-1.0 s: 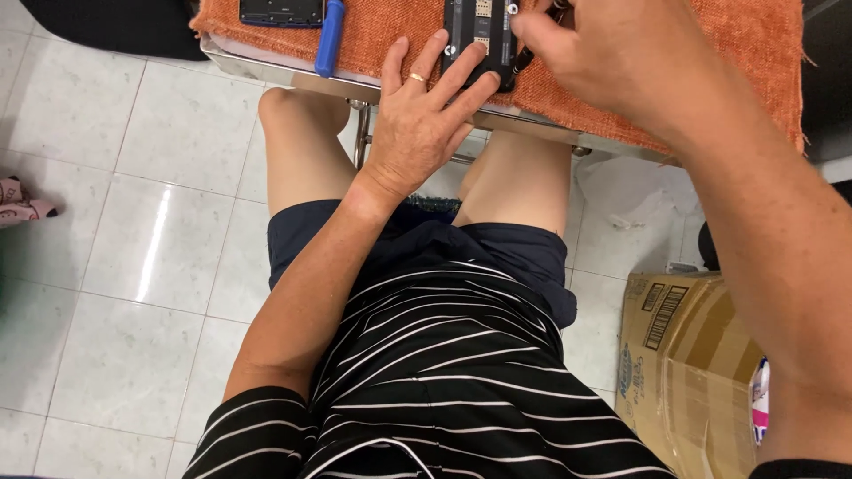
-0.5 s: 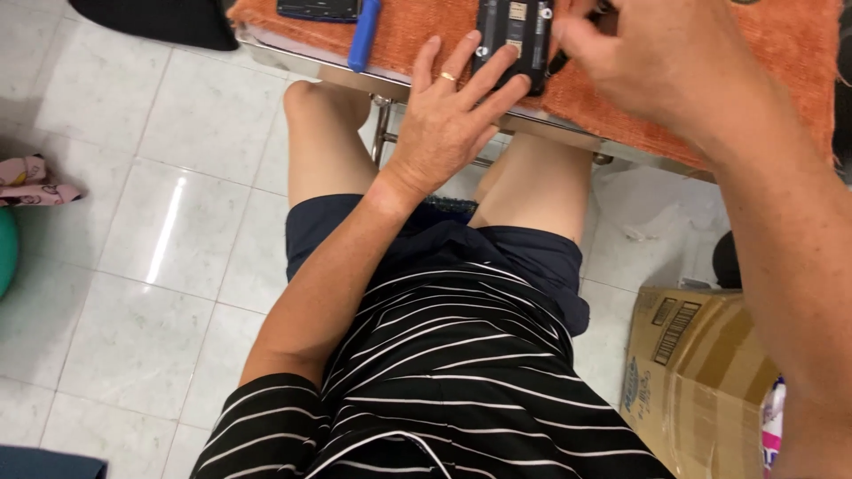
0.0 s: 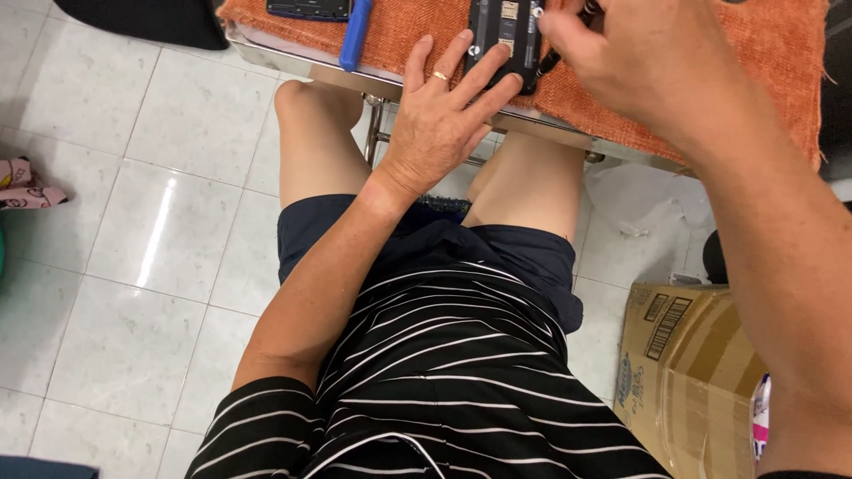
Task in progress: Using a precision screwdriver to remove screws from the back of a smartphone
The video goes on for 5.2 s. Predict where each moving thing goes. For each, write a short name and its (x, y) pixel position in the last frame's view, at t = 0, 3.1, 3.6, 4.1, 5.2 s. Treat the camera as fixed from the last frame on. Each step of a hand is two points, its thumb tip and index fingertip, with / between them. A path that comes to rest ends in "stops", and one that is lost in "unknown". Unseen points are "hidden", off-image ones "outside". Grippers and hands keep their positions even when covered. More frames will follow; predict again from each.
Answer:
right hand: (565, 17)/(588, 30) (568, 33)/(550, 30) (568, 26)/(559, 21) (574, 28)/outside (565, 24)/outside

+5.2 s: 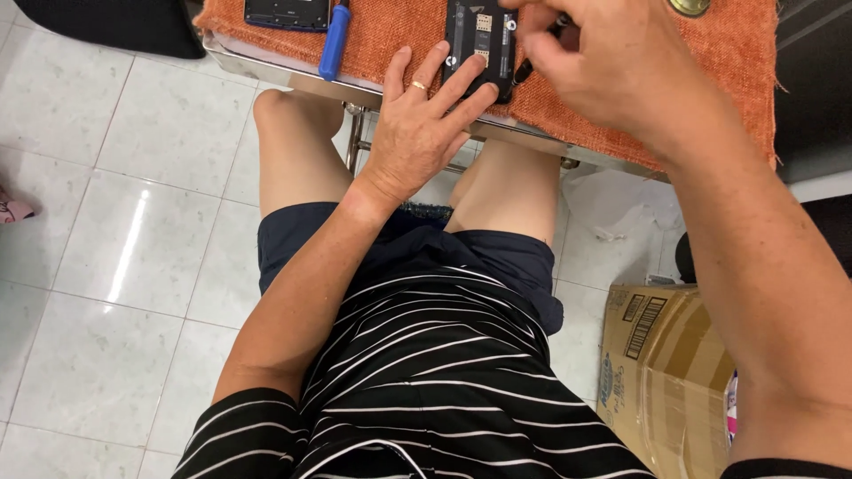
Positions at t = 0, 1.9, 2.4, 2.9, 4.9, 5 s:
black precision screwdriver: (546, 40) (543, 39) (542, 38) (548, 39) (705, 127) outside
left hand: (457, 118)/(489, 88) (455, 120)/(488, 88) (457, 122)/(489, 88) (457, 120)/(488, 89) (466, 117)/(489, 82) (475, 130)/(486, 82)
right hand: (537, 34)/(519, 5) (539, 41)/(520, 37) (537, 36)/(519, 11) (542, 33)/(523, 28) (795, 34)/(777, 57) outside

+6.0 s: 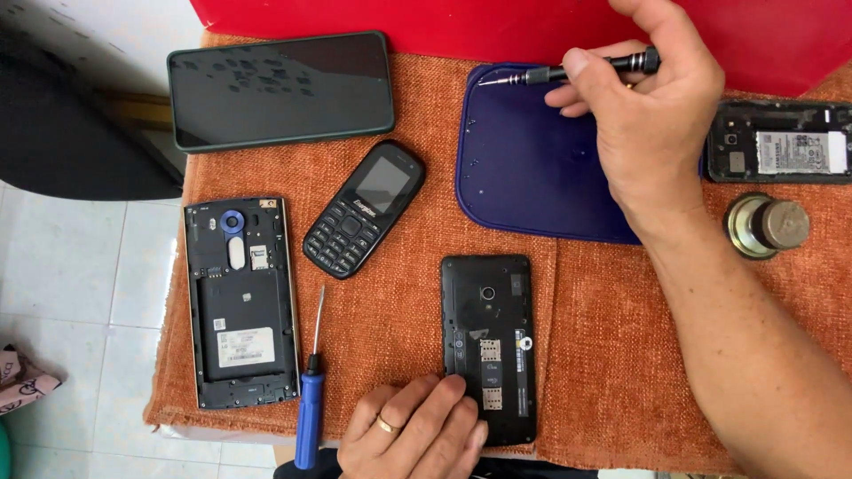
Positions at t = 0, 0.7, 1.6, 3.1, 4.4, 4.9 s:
black precision screwdriver: (572, 72) (613, 74) (610, 94) (561, 278) (545, 296) (546, 297)
left hand: (458, 411)/(470, 397) (471, 418)/(471, 402) (469, 416)/(471, 401) (468, 439)/(462, 424) (489, 419)/(464, 379) (496, 418)/(463, 373)
right hand: (574, 51)/outside (632, 46)/(645, 22) (625, 56)/(625, 50) (562, 247)/(563, 221) (539, 266)/(544, 234) (536, 270)/(546, 234)

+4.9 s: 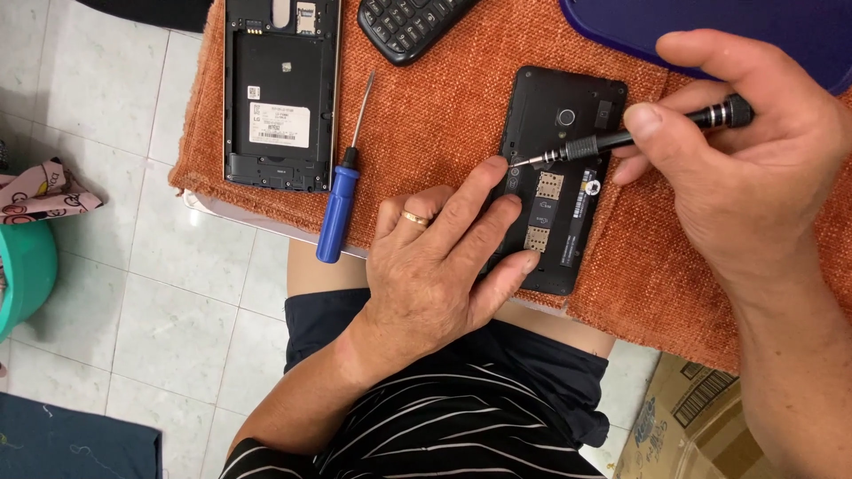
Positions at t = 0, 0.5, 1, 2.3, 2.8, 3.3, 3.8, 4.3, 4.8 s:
black precision screwdriver: (634, 137) (633, 137) (636, 138) (650, 142) (636, 152) (604, 171) (541, 142) (534, 152) (530, 152)
left hand: (540, 252)/(512, 202) (540, 254)/(511, 203) (543, 252)/(514, 199) (529, 242)/(515, 209) (517, 238)/(510, 214) (514, 237)/(507, 215) (524, 307)/(504, 248) (523, 298)/(499, 251) (519, 298)/(498, 251)
right hand: (633, 100)/(665, 45) (630, 112)/(672, 44) (624, 120)/(676, 38) (651, 118)/(720, 25) (627, 140)/(698, 45) (592, 166)/(595, 103) (529, 136)/(492, 96) (511, 129)/(469, 94) (496, 145)/(464, 87)

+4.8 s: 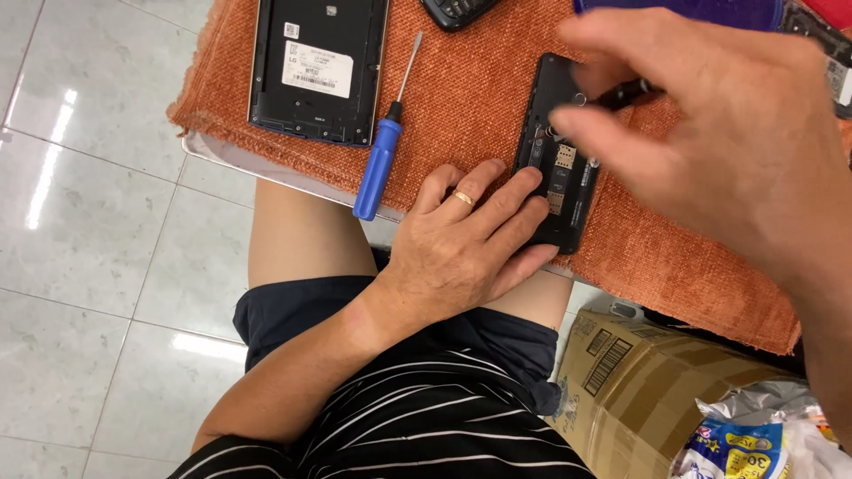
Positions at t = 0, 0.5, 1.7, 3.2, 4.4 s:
right hand: (570, 97)/(563, 38) (585, 77)/(552, 55) (568, 79)/(559, 58) (593, 126)/(551, 94) (588, 84)/(567, 48)

